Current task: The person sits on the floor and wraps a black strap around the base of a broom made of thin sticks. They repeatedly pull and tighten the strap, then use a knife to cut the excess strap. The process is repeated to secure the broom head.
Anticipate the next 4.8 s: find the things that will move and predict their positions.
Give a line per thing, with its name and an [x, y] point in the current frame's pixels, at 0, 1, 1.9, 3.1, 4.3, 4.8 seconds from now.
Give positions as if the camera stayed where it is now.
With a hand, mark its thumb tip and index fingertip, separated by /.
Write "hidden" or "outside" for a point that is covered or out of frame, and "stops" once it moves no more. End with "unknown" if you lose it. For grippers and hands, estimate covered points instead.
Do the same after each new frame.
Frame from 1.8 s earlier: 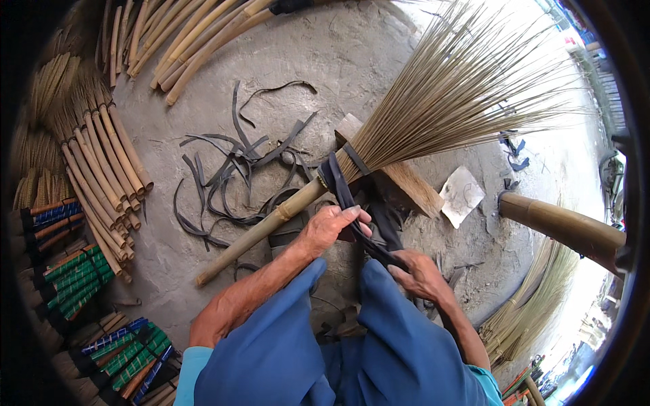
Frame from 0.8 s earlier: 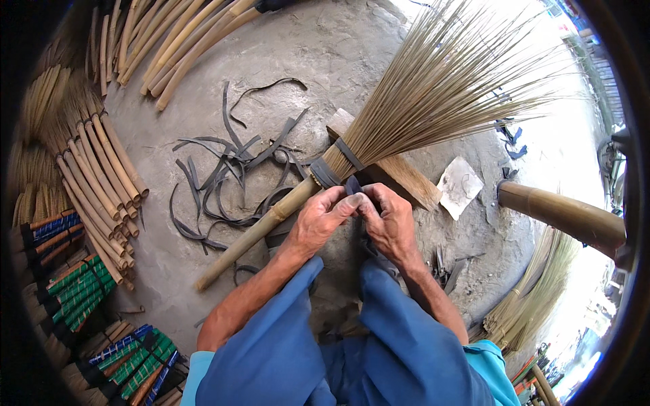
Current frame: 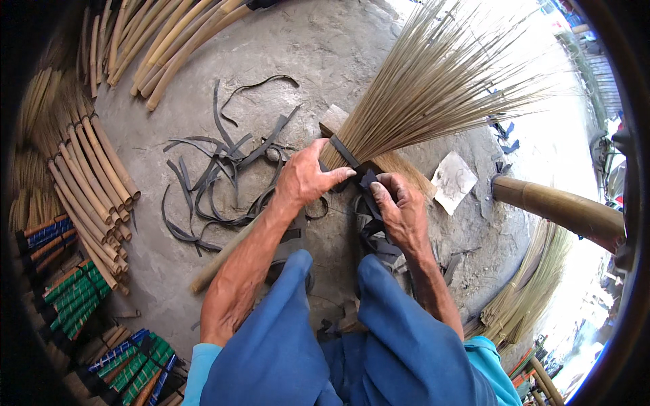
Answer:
stick broom with bamboo handle: [351, 144] [355, 151] [347, 150] [362, 163] [378, 157] [400, 166]
wide black strap: [371, 203] [374, 204] [366, 205] [356, 203] [371, 216] [394, 250]
left hand: [352, 172]/[328, 140] [343, 180]/[329, 148] [344, 185]/[322, 144] [353, 177]/[338, 157] [318, 154]/[314, 143] [335, 167]/[327, 150]
right hand: [374, 186]/[379, 181] [384, 196]/[384, 195] [372, 202]/[374, 200] [363, 184]/[369, 191] [396, 255]/[398, 242] [431, 313]/[434, 296]

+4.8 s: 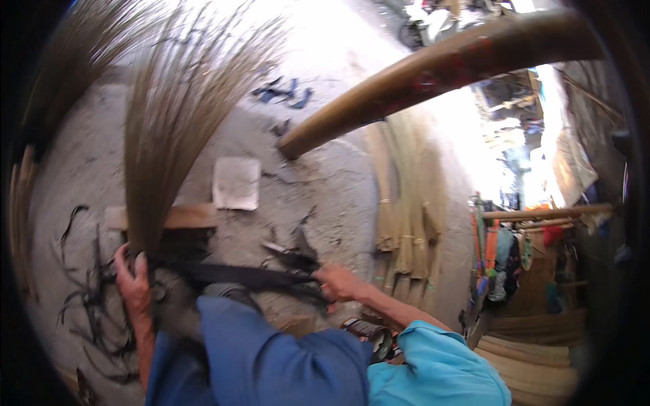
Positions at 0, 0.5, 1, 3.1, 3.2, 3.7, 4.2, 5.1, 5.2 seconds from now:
wide black strap: [234, 275] [216, 268] [211, 267] [187, 277] [187, 277] [179, 282] [227, 271] stops
hammer with dark handle: [305, 247] [305, 247] [305, 247] [305, 247] [305, 247] [305, 247] [305, 247] [309, 288] [311, 294]
left hand: [139, 253]/[129, 243] [146, 249]/[130, 240] [148, 250]/[130, 241] [155, 251]/[135, 241] [154, 251]/[144, 244] [149, 255]/[143, 246] [149, 252]/[143, 247] stops
right hand: [326, 288]/[315, 274] [236, 188]/[244, 182] [237, 189]/[242, 184] [157, 243]/[145, 224] [152, 244]/[141, 228] [145, 255]/[132, 243] [285, 222]/[289, 215] [325, 307]/[329, 306] [326, 311]/[330, 310]

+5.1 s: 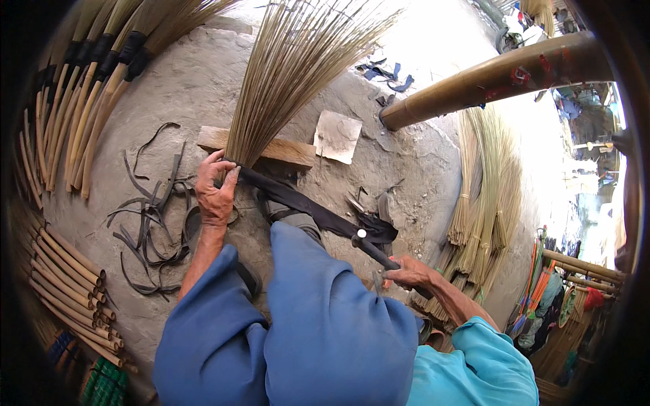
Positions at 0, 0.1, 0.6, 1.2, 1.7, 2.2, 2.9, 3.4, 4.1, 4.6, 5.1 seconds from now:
wide black strap: [313, 210] [312, 211] [295, 200] [281, 194] [269, 191] [268, 194] [270, 194] [266, 190] [268, 188] [267, 190] [291, 200]
hammer with dark handle: [376, 254] [376, 259] [339, 213] [293, 178] [263, 175] [246, 176] [242, 179] [247, 172] [225, 176] [243, 180] [372, 211]
left hand: [235, 169]/[231, 164] [236, 169]/[231, 163] [237, 170]/[232, 164] [237, 168]/[232, 164] [240, 168]/[235, 163] [240, 166]/[235, 161] [241, 165]/[234, 160] [248, 168]/[225, 153] [253, 168]/[224, 152] [250, 168]/[222, 154] [244, 172]/[217, 157]
right hand: [385, 276]/[388, 278] [385, 280]/[388, 281] [343, 235]/[346, 225] [305, 207]/[305, 193] [286, 196]/[288, 180] [280, 193]/[281, 177] [285, 186]/[287, 174] [286, 177]/[289, 166] [281, 178]/[284, 165] [290, 181]/[297, 169] [370, 217]/[373, 225]

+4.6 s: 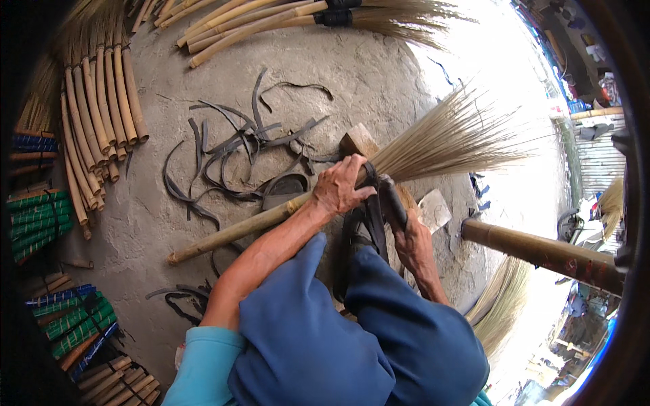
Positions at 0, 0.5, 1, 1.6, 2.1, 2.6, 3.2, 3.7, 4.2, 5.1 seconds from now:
stick broom with bamboo handle: [382, 164] [375, 168] [372, 169] [370, 170] [371, 170] [370, 169] [373, 169] [372, 169] [370, 171] [371, 159]
wide black strap: [374, 215] [381, 236] [386, 241] [385, 237] [385, 237] [386, 238] [385, 234] [387, 233] [383, 229] [363, 176]
hammer with dark handle: [393, 203] [416, 285] [420, 282] stops
left hand: [375, 189]/[363, 159] [367, 187]/[356, 157] [364, 187]/[355, 156] [363, 189]/[354, 155] [363, 189]/[354, 156] [363, 188]/[355, 155] [364, 188]/[355, 155] [366, 189]/[356, 156] [362, 192]/[348, 161] [355, 171]/[342, 148]
right hand: [392, 222]/[401, 218] [403, 286]/[398, 294] [423, 241]/[426, 238] [422, 213]/[424, 205] [419, 211]/[422, 209] [429, 229]/[433, 221] [433, 226]/[440, 215] [437, 224]/[443, 215] [410, 228]/[416, 217] [375, 182]/[372, 185]

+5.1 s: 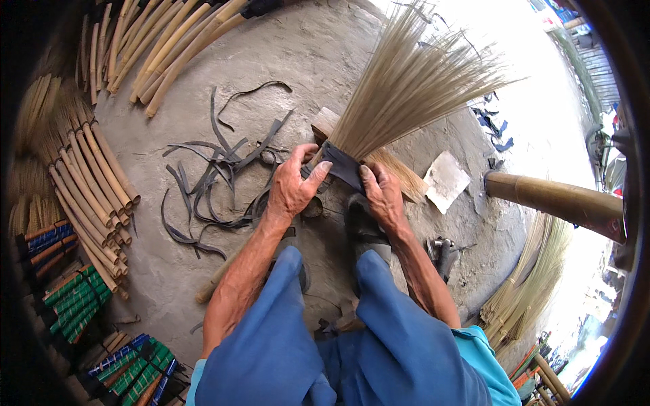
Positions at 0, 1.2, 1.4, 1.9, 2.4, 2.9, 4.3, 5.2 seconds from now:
stick broom with bamboo handle: [348, 145] [358, 158] [360, 157] [344, 139] [358, 158] [358, 155] [350, 157] [354, 160]
wide black strap: [345, 167] [355, 185] [358, 182] [332, 162] [350, 181] [349, 182] [339, 173] [343, 182]
left hand: [331, 167]/[311, 145] [340, 185]/[331, 164] [328, 184]/[326, 176] [333, 183]/[311, 146] [334, 189]/[330, 169] [324, 192]/[323, 185] [336, 196]/[320, 154] [321, 197]/[321, 191]
right hand: [362, 168]/[363, 170] [372, 192]/[369, 203] [386, 186]/[384, 194] [345, 160]/[351, 173] [357, 199]/[368, 207] [373, 191]/[379, 200] [354, 181]/[356, 192] [363, 196]/[365, 198]

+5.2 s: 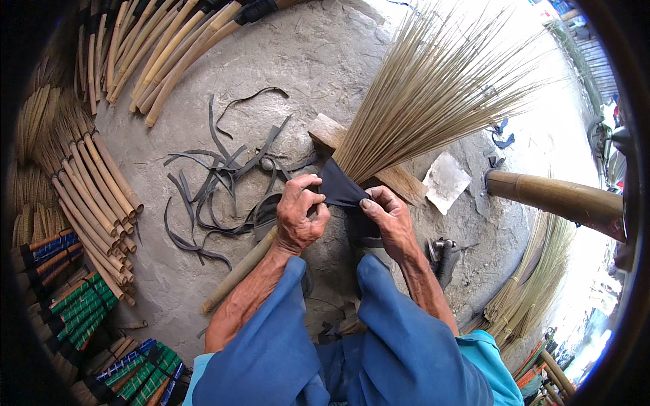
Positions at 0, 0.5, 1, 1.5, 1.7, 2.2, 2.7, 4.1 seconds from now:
left hand: [320, 203]/[320, 197] [320, 203]/[319, 200] [329, 202]/[319, 175] [334, 207]/[323, 165] [335, 209]/[323, 167] [341, 207]/[309, 167] [342, 203]/[305, 167] [341, 200]/[331, 173]
right hand: [362, 202]/[364, 203] [366, 202]/[367, 200] [359, 189]/[357, 194] [350, 190]/[357, 200] [345, 190]/[355, 201] [360, 186]/[357, 195] [355, 197]/[356, 216] [354, 184]/[363, 195]

